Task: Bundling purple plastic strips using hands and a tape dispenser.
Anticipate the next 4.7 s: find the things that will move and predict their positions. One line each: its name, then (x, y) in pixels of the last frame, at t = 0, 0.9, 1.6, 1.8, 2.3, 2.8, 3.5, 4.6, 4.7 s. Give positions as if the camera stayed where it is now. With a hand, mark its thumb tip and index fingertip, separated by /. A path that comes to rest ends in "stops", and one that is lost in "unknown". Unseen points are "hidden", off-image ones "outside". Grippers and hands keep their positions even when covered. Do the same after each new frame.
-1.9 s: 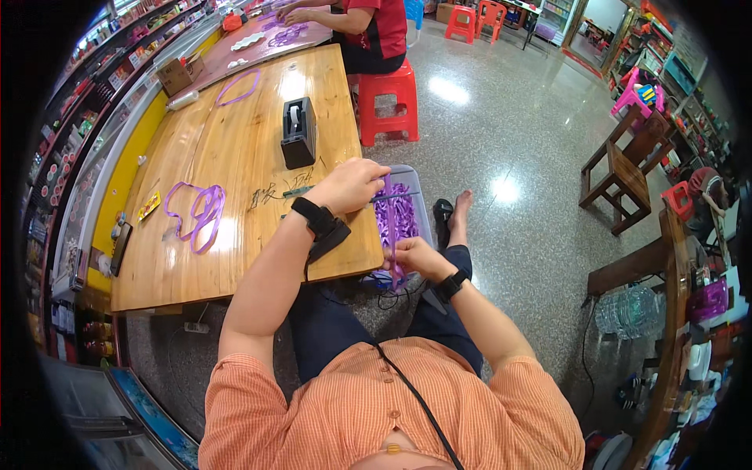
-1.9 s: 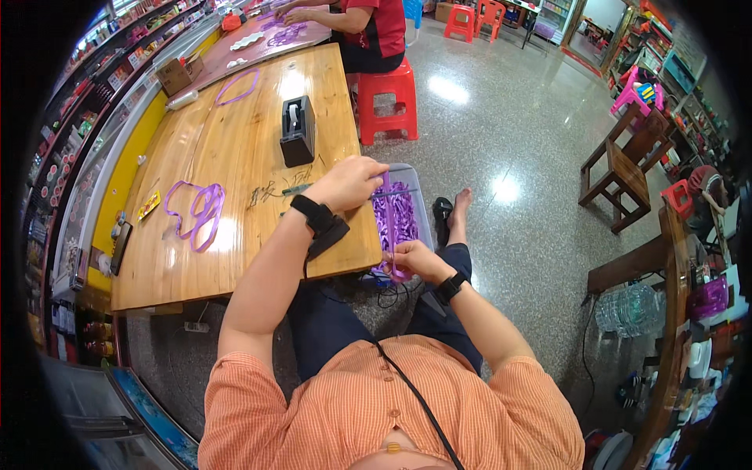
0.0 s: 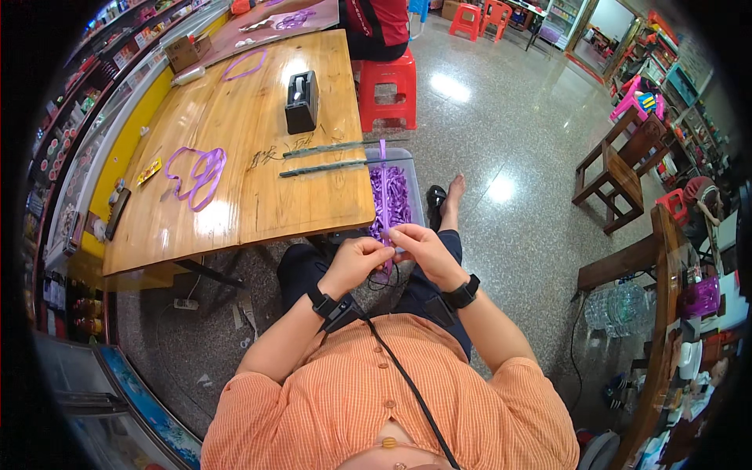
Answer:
purple plastic strip: (385, 209) (387, 213) (389, 218) (390, 220) (392, 222) (395, 217) (381, 124) (388, 159) (387, 159)
left hand: (391, 252)/(390, 258) (394, 257)/(396, 264) (397, 270)/(392, 276) (398, 271)/(393, 278) (401, 276)/(396, 281) (403, 287)/(409, 286) (365, 88)/(367, 81) (380, 145)/(379, 148) (381, 146)/(380, 148)
right hand: (397, 232)/(389, 235) (389, 189)/(385, 194) (386, 172)/(383, 178) (386, 171)/(385, 173) (387, 171)/(382, 178) (406, 206)/(398, 190) (383, 102)/(379, 98) (381, 180)/(381, 181) (379, 179)/(379, 183)

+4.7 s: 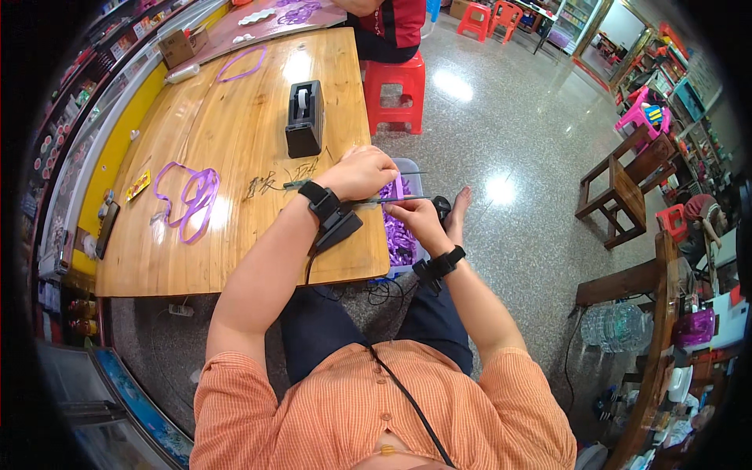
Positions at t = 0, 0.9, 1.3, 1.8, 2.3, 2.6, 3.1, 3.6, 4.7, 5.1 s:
purple plastic strip: (398, 188) (405, 213) (400, 167) (397, 174) (397, 188) (398, 188) (398, 188) (398, 187) (409, 207) hidden
left hand: (394, 176)/(391, 176) (390, 175)/(386, 176) (389, 167)/(389, 166) (389, 162)/(388, 161) (394, 171)/(387, 174) (394, 172)/(388, 173) (389, 192)/(377, 207) (398, 195)/(393, 213) (404, 204)/(400, 227) (405, 207)/(399, 230)
right hand: (388, 207)/(387, 211) (422, 262)/(414, 249) (400, 141)/(400, 127) (396, 153)/(393, 146) (398, 203)/(387, 189) (400, 207)/(393, 212) (399, 209)/(396, 216) (403, 207)/(398, 214) (303, 110)/(308, 118) (316, 153)/(322, 158)

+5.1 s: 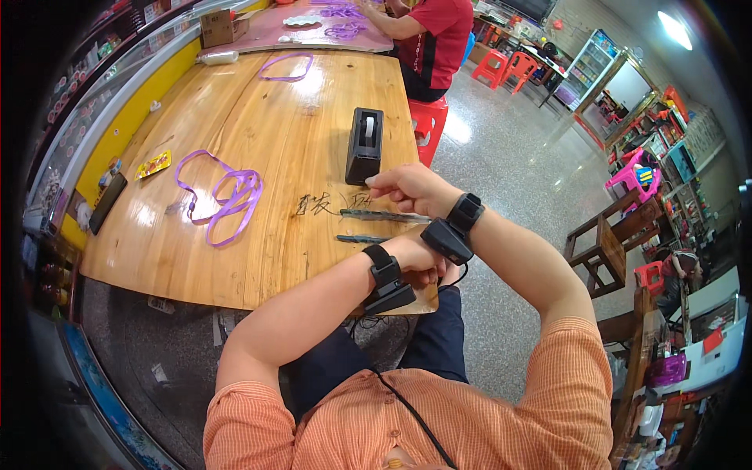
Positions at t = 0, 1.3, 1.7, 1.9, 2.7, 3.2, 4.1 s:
left hand: (449, 251)/(441, 272) (443, 246)/(437, 257) stops
right hand: (372, 183)/(377, 190) (449, 234)/(446, 227) (441, 238)/(431, 231) (465, 217)/(452, 213) (433, 232)/(422, 230) (452, 222)/(433, 226) (450, 235)/(454, 222)

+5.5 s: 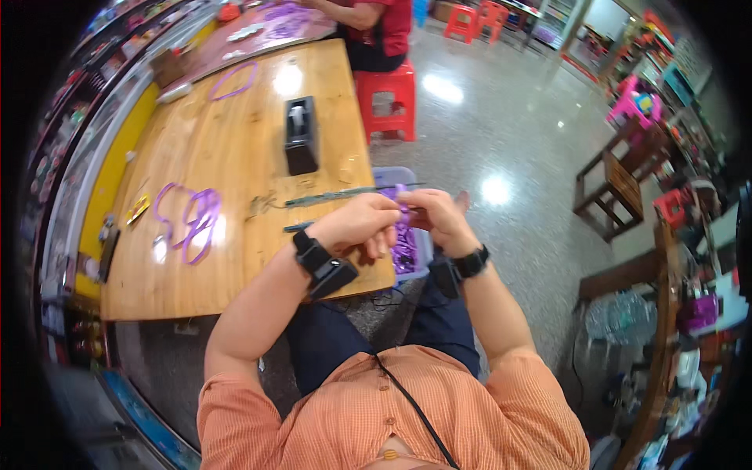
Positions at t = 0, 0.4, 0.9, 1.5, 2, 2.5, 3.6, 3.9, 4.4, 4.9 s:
purple plastic strip: (403, 202) (435, 198) hidden hidden hidden hidden hidden hidden hidden hidden
purple plastic strip: (202, 222) (202, 222) (209, 214) (372, 216) (498, 233) (438, 189) (409, 245) (414, 270) (411, 265) (410, 264)
left hand: (400, 216)/(404, 219) (272, 180)/(269, 181) (197, 202)/(188, 211) (394, 202)/(396, 189) (493, 253)/(505, 228) (427, 221)/(425, 215) (398, 193)/(405, 179) (410, 234)/(413, 220) (412, 318)/(413, 314) (405, 327)/(407, 322)
right hand: (411, 195)/(406, 199) (436, 203)/(437, 191) (421, 215)/(420, 206) (409, 225)/(410, 185) (503, 220)/(497, 202) (436, 180)/(429, 170) (399, 284)/(397, 293) (398, 314)/(395, 322) (408, 326)/(402, 334) (401, 317)/(399, 325)

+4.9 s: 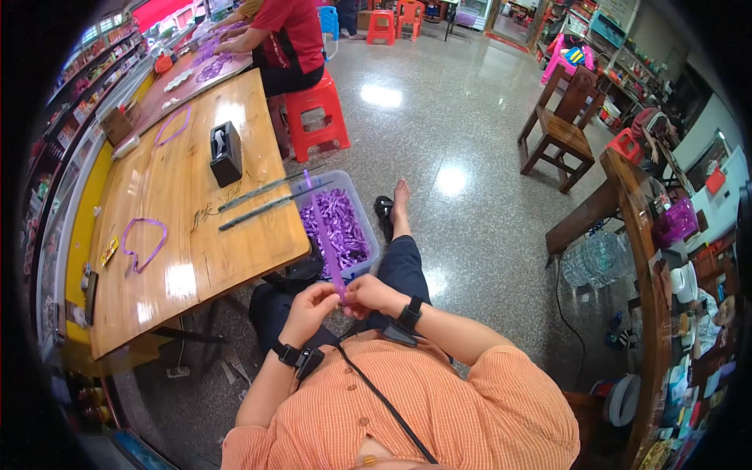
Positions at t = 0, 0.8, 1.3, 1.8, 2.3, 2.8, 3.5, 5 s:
purple plastic strip: (325, 239) (321, 232) (326, 242) (328, 242) (331, 246) (306, 175) (313, 185) (316, 202)
left hand: (340, 300)/(342, 296) (342, 291)/(341, 292) (346, 292)/(344, 295) (350, 292)/(347, 296) (361, 324)/(358, 317) (291, 198)/(287, 183) (306, 172)/(306, 171) (299, 180)/(300, 179)
right hand: (339, 295)/(341, 304) (339, 271)/(334, 274) (311, 205)/(312, 209) (309, 199)/(309, 206) (311, 195)/(311, 205) (318, 172)/(302, 167) (312, 183)/(319, 193) (324, 235)/(317, 226)

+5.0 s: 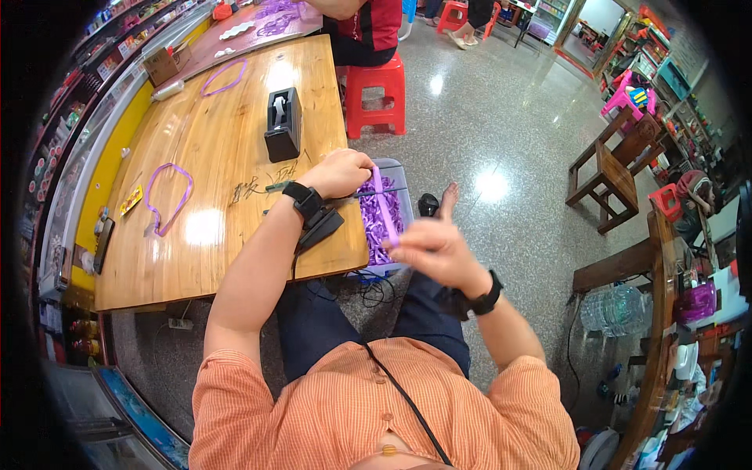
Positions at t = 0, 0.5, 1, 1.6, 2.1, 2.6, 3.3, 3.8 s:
purple plastic strip: (384, 208) (376, 166) (379, 178) (380, 188) (378, 183) stops
left hand: (367, 174)/(367, 172) (356, 158)/(361, 157) (372, 169)/(374, 167) (371, 169)/(371, 168) (370, 168)/(371, 167) (372, 182)/(362, 199) (382, 193)/(383, 206) (382, 197)/(382, 219)
right hand: (393, 254)/(387, 242) (370, 146)/(370, 139) (381, 160)/(375, 160) (388, 197)/(377, 201) (378, 203)/(374, 209) (381, 201)/(373, 206) (314, 124)/(319, 133) (281, 115)/(288, 121)

